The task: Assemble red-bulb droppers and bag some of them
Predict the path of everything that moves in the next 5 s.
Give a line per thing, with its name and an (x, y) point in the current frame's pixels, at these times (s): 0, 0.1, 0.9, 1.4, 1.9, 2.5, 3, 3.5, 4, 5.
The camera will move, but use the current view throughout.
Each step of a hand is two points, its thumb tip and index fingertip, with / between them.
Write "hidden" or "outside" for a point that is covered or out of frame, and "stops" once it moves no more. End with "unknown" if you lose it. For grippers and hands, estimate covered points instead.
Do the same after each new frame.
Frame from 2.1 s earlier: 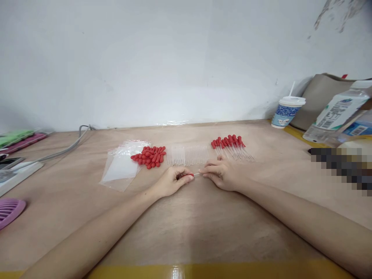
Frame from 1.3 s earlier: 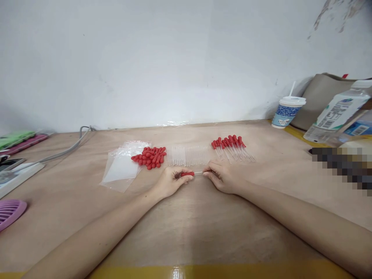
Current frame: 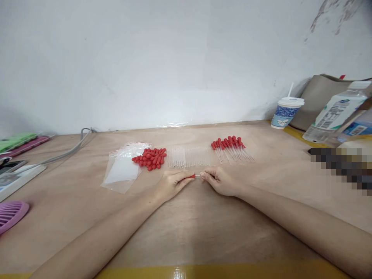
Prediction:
red rubber bulb: (190, 177) (190, 175) (232, 141) hidden hidden hidden hidden hidden hidden hidden
red rubber bulb: hidden hidden hidden hidden hidden hidden (152, 155) (186, 171) (186, 170) (188, 174)
clear glass dropper tube: hidden hidden hidden hidden (207, 152) (205, 163) (204, 166) (204, 167) (200, 171) (202, 173)
left hand: (193, 179)/(197, 176) (192, 177)/(195, 174) (189, 175)/(190, 174) (188, 175)/(190, 176) (188, 175)/(190, 176) (164, 154)/(163, 156) (156, 153)/(156, 155) (188, 171)/(187, 166) (191, 173)/(192, 173) (193, 177)/(194, 173)
right hand: (202, 173)/(205, 183) (201, 174)/(204, 183) (229, 148)/(230, 153) (214, 150)/(218, 156) (210, 153)/(212, 155) (212, 169)/(207, 166) (211, 170)/(207, 168) (211, 170)/(209, 170) (207, 174)/(204, 174) (209, 174)/(206, 174)

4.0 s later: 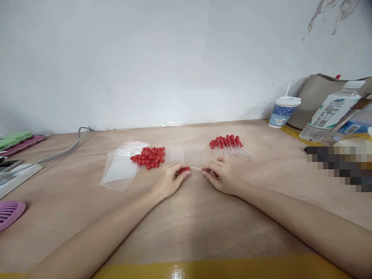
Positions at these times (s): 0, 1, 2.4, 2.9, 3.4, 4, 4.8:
red rubber bulb: (184, 169) (186, 172) (186, 178) (186, 177) (224, 147) hidden hidden
clear glass dropper tube: (198, 169) (200, 172) (199, 175) (198, 175) (231, 152) hidden hidden
left hand: (190, 172)/(190, 171) (191, 175)/(193, 171) (193, 179)/(193, 177) (192, 178)/(194, 176) (189, 173)/(194, 171) (195, 190)/(202, 178) (195, 189)/(202, 179)
right hand: (205, 173)/(203, 172) (207, 172)/(204, 172) (203, 174)/(204, 179) (199, 174)/(205, 182) (221, 153)/(226, 160) (226, 143)/(231, 148) (206, 151)/(207, 152)

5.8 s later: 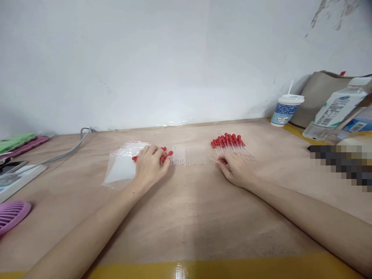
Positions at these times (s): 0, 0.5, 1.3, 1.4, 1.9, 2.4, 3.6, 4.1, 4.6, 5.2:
red rubber bulb: (169, 154) (183, 172) (189, 170) (189, 170) (190, 170) (191, 175) (190, 175) (190, 176) (224, 143) hidden
clear glass dropper tube: (214, 160) (213, 160) (201, 170) (201, 170) (201, 172) (202, 175) (203, 174) (203, 175) (231, 149) hidden
left hand: (168, 158)/(165, 161) (178, 170)/(186, 169) (192, 173)/(191, 173) (192, 173)/(192, 172) (194, 172)/(195, 175) (194, 177)/(197, 178) (196, 179)/(197, 177) (195, 179)/(197, 176) (191, 175)/(195, 172) (191, 175)/(195, 176)
right hand: (218, 163)/(219, 163) (218, 163)/(216, 162) (208, 173)/(203, 171) (208, 174)/(203, 172) (207, 177)/(202, 176) (207, 176)/(201, 177) (208, 174)/(206, 177) (205, 175)/(207, 180) (222, 150)/(224, 156) (210, 147)/(215, 152)

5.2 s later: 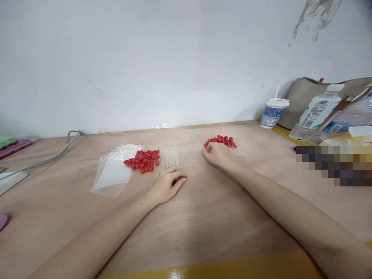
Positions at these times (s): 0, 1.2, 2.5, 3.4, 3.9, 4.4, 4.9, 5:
red rubber bulb: hidden hidden (183, 172) (182, 177) (183, 177) (183, 179) (187, 172) (194, 163)
clear glass dropper tube: hidden (201, 154) (195, 172) (195, 176) (196, 175) (195, 177) (199, 173) (205, 164)
left hand: (185, 178)/(188, 179) (159, 162)/(155, 162) (185, 174)/(185, 174) (189, 179)/(189, 178) (188, 180)/(190, 178) (189, 182)/(191, 180) (182, 175)/(184, 165) (179, 173)/(184, 164)
right hand: (204, 150)/(208, 154) (204, 156)/(205, 158) (203, 175)/(200, 175) (200, 176)/(197, 177) (202, 176)/(201, 178) (196, 176)/(196, 180) (201, 173)/(200, 175) (207, 165)/(206, 167)

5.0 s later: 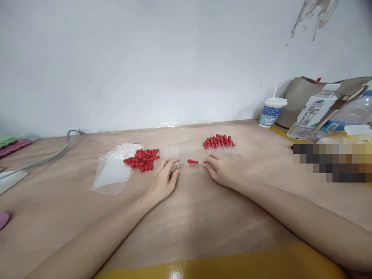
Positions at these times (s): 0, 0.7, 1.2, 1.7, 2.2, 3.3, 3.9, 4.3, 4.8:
red rubber bulb: (192, 161) (221, 140) hidden hidden hidden hidden hidden hidden hidden
clear glass dropper tube: hidden hidden (196, 155) (195, 149) (203, 161) (193, 167) (194, 173) stops
left hand: (178, 171)/(183, 163) (186, 178)/(193, 175) (186, 179)/(193, 177) (171, 170)/(175, 165) (149, 158)/(149, 163) (183, 169)/(185, 169) (186, 175)/(188, 177) stops
right hand: (206, 163)/(204, 165) (214, 144)/(218, 150) (196, 152)/(200, 154) (198, 152)/(201, 153) (209, 163)/(209, 164) (197, 171)/(196, 171) (197, 173)/(195, 175) (199, 173)/(198, 173) (199, 172)/(198, 175)

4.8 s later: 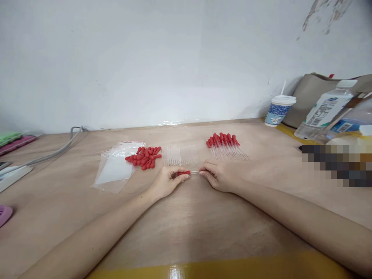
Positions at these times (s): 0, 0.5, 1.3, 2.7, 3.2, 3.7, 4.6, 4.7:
red rubber bulb: (184, 173) (185, 174) (219, 129) hidden hidden hidden hidden hidden
clear glass dropper tube: (197, 172) (197, 174) (227, 134) hidden hidden hidden hidden hidden
red rubber bulb: hidden hidden hidden hidden (156, 152) (168, 154) (182, 166) (182, 166)
clear glass dropper tube: hidden hidden hidden (196, 146) (202, 157) (202, 158) (195, 166) (195, 166)
left hand: (189, 176)/(191, 173) (190, 178)/(191, 174) (185, 174)/(187, 174) (184, 172)/(189, 172) (157, 154)/(154, 155) (166, 159)/(169, 155) (185, 169)/(187, 169) (185, 169)/(187, 169)
right hand: (201, 171)/(201, 175) (197, 172)/(198, 178) (223, 135)/(225, 142) (201, 151)/(202, 152) (210, 163)/(204, 155) (210, 162)/(207, 162) (202, 169)/(196, 167) (202, 170)/(195, 168)

